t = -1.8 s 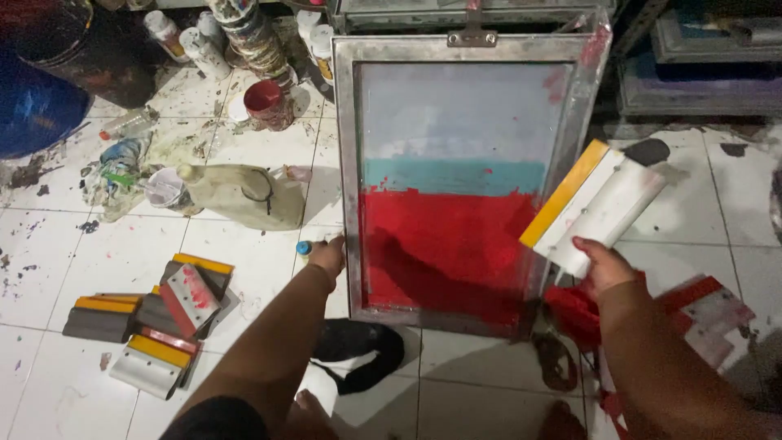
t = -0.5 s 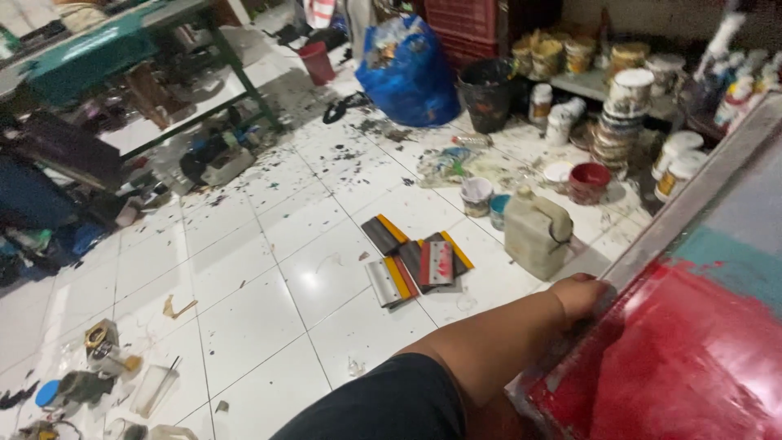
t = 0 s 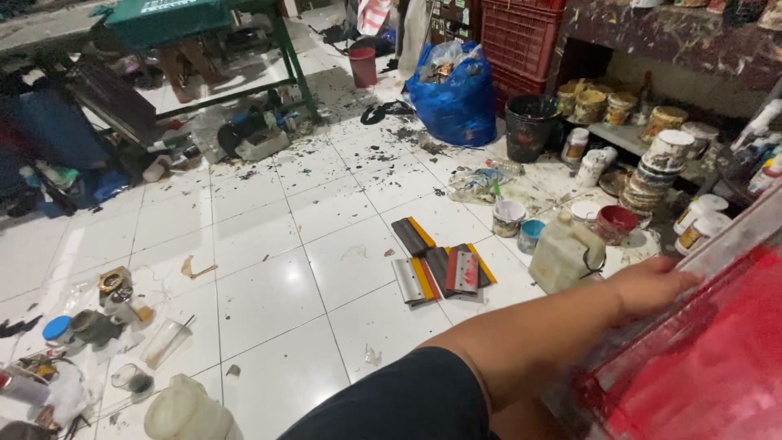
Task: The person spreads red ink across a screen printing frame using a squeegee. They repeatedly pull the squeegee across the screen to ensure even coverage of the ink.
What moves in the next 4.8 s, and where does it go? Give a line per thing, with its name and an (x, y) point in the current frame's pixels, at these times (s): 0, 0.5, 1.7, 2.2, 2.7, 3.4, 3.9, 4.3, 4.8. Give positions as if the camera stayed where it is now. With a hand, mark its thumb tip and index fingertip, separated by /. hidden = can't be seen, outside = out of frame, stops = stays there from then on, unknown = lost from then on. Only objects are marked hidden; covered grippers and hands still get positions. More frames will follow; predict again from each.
silver squeegee with yellow blade: hidden hidden outside outside outside outside outside (774, 427) outside
metal screen printing frame with red ink: (727, 336) outside outside outside outside outside stops
left hand: (699, 273)/(675, 266) (662, 317)/(671, 333) (696, 302)/(681, 309) (691, 299)/(679, 309) (648, 363)/(617, 320) (725, 358)/(762, 311) (729, 354)/(749, 357) (708, 373)/(732, 383) (688, 386)/(708, 398)

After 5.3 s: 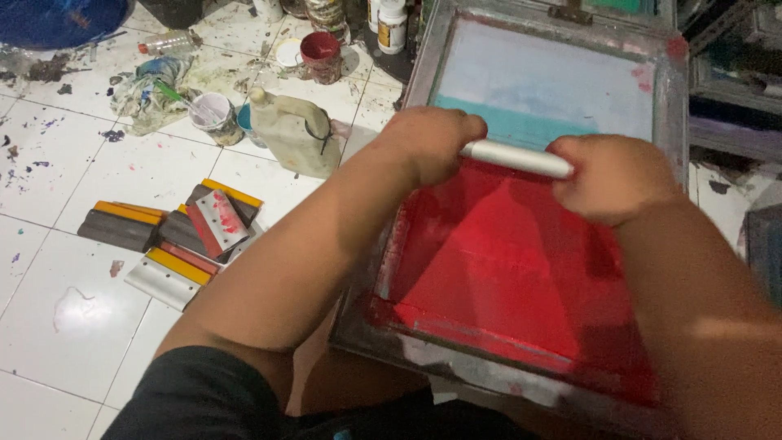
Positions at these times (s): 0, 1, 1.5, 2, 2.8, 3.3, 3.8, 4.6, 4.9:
silver squeegee with yellow blade: (516, 158) (499, 269) (513, 270) (472, 179) (479, 209) (471, 290) (465, 328) (634, 290) (708, 316)
left hand: (447, 155)/(471, 149) (437, 271)/(452, 256) (468, 253)/(477, 214) (420, 174)/(433, 150) (432, 212)/(449, 192) (407, 291)/(430, 270) (400, 339)/(424, 308) (402, 259)/(366, 219) (383, 265)/(353, 241)
right hand: (564, 188)/(551, 167) (547, 294)/(537, 280) (556, 288)/(552, 258) (507, 209)/(519, 190) (508, 231)/(515, 220) (515, 319)/(518, 300) (512, 359)/(514, 338) (653, 351)/(637, 289) (718, 357)/(673, 333)

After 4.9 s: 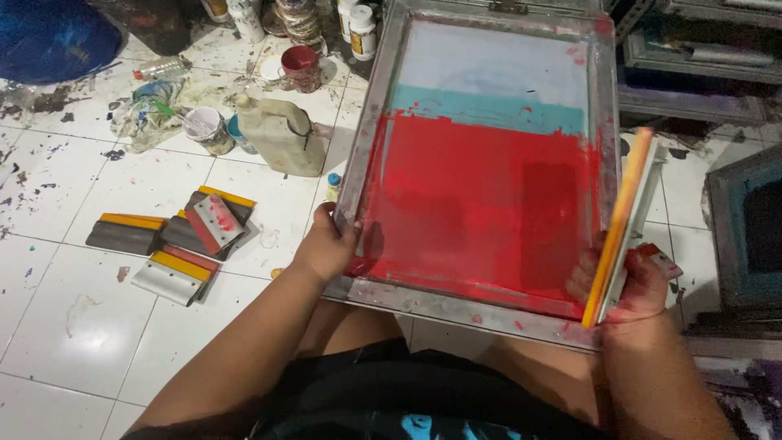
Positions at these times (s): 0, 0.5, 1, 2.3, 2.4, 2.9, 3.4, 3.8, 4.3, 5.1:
silver squeegee with yellow blade: (624, 226) (693, 209) (687, 205) (505, 134) (505, 138) (508, 223) (526, 273) (559, 149) (537, 153) (540, 289)
left hand: (358, 220)/(333, 207) (356, 217)/(336, 215) (353, 216)/(346, 228) (377, 224)/(341, 197) stops
right hand: (634, 257)/(601, 246) (698, 247)/(687, 208) (688, 239)/(681, 203) (544, 152)/(538, 137) (543, 156)/(539, 144) (556, 248)/(542, 228) (573, 296)/(561, 265) (588, 178)/(590, 153) (575, 178)/(572, 166) (586, 323)/(584, 296)

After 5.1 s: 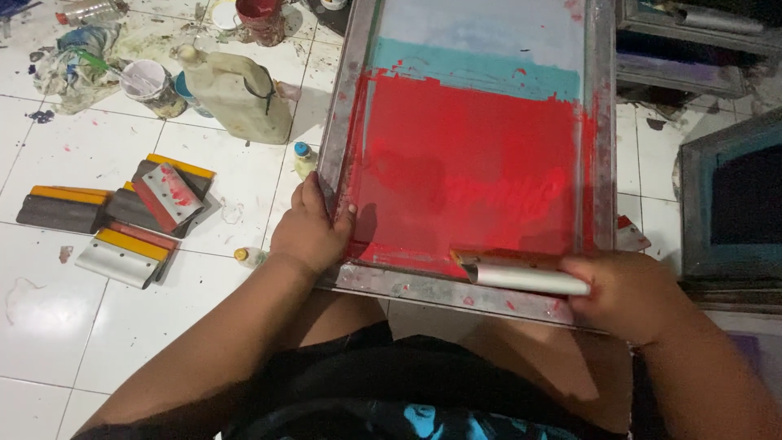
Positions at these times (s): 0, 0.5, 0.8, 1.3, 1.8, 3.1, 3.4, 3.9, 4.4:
silver squeegee with yellow blade: (523, 273) (561, 175) (531, 116) (518, 126) (524, 156) (552, 240) (576, 162) (530, 132) (541, 220)
left hand: (351, 206)/(310, 174) (353, 209)/(312, 175) (359, 213)/(318, 172) (465, 181)/(462, 113) (489, 172)/(490, 154) (508, 246)/(507, 235) (518, 165)/(530, 154) (479, 134)/(490, 136) (490, 220)/(494, 214)
right hand: (568, 307)/(567, 280) (598, 213)/(594, 192) (572, 148)/(567, 124) (551, 158)/(552, 146) (552, 184)/(545, 172) (590, 264)/(582, 256) (598, 190)/(602, 174) (551, 159)/(548, 142) (583, 245)/(574, 238)

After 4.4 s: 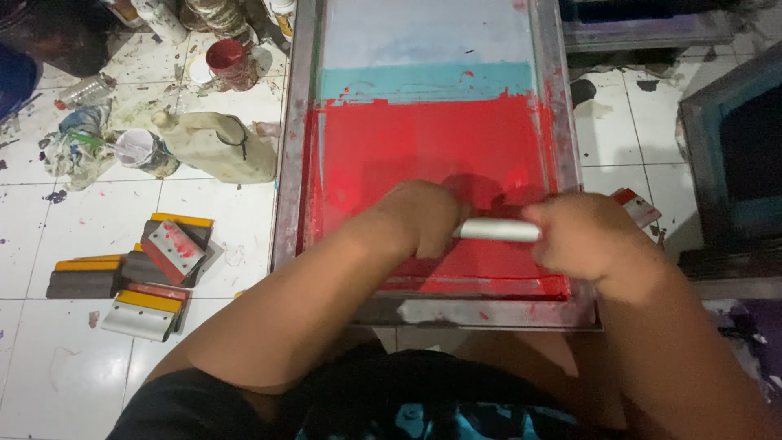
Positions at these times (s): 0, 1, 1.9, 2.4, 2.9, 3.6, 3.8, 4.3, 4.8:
silver squeegee with yellow blade: (495, 230) (505, 140) (485, 148) (505, 281) (501, 228) (448, 137) (453, 166) (456, 239) (456, 290)
left hand: (443, 239)/(450, 231) (445, 160)/(466, 139) (446, 161)/(453, 154) (451, 290)/(452, 283) (446, 228)/(450, 224) (405, 143)/(414, 146) (403, 175)/(416, 169) (408, 244)/(420, 234) (401, 299)/(415, 280)
right hand: (540, 250)/(533, 242) (543, 165)/(537, 141) (518, 170)/(518, 158) (537, 303)/(543, 285) (531, 255)/(524, 231) (478, 161)/(478, 146) (483, 182)/(485, 170) (495, 259)/(487, 244) (494, 320)/(491, 301)

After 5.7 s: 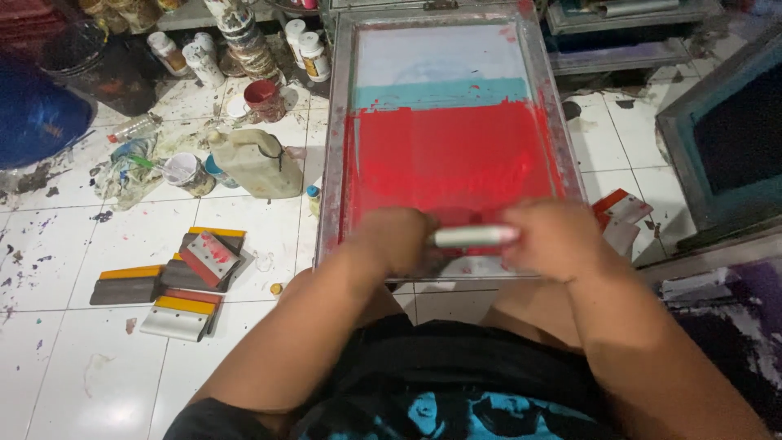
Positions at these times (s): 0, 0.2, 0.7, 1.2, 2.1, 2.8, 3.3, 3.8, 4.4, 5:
silver squeegee with yellow blade: (470, 237) (449, 176) (404, 174) (504, 172) (398, 96) (472, 55) (616, 163) (637, 152) (608, 159) (603, 140)
left hand: (423, 258)/(425, 248) (405, 226)/(396, 208) (398, 230)/(387, 211) (475, 272)/(484, 248) (375, 100)/(386, 88) (332, 144)/(320, 132) (329, 146)/(318, 141) (325, 151)/(313, 150) (323, 147)/(315, 144) (345, 177)/(316, 166)
right hand: (504, 249)/(510, 227) (560, 171)/(577, 147) (517, 191)/(508, 184) (504, 223)/(472, 195) (412, 106)/(413, 96) (482, 93)/(496, 77) (611, 199)/(609, 172) (619, 201)/(618, 174) (595, 197)/(603, 179) (596, 183)/(609, 161)

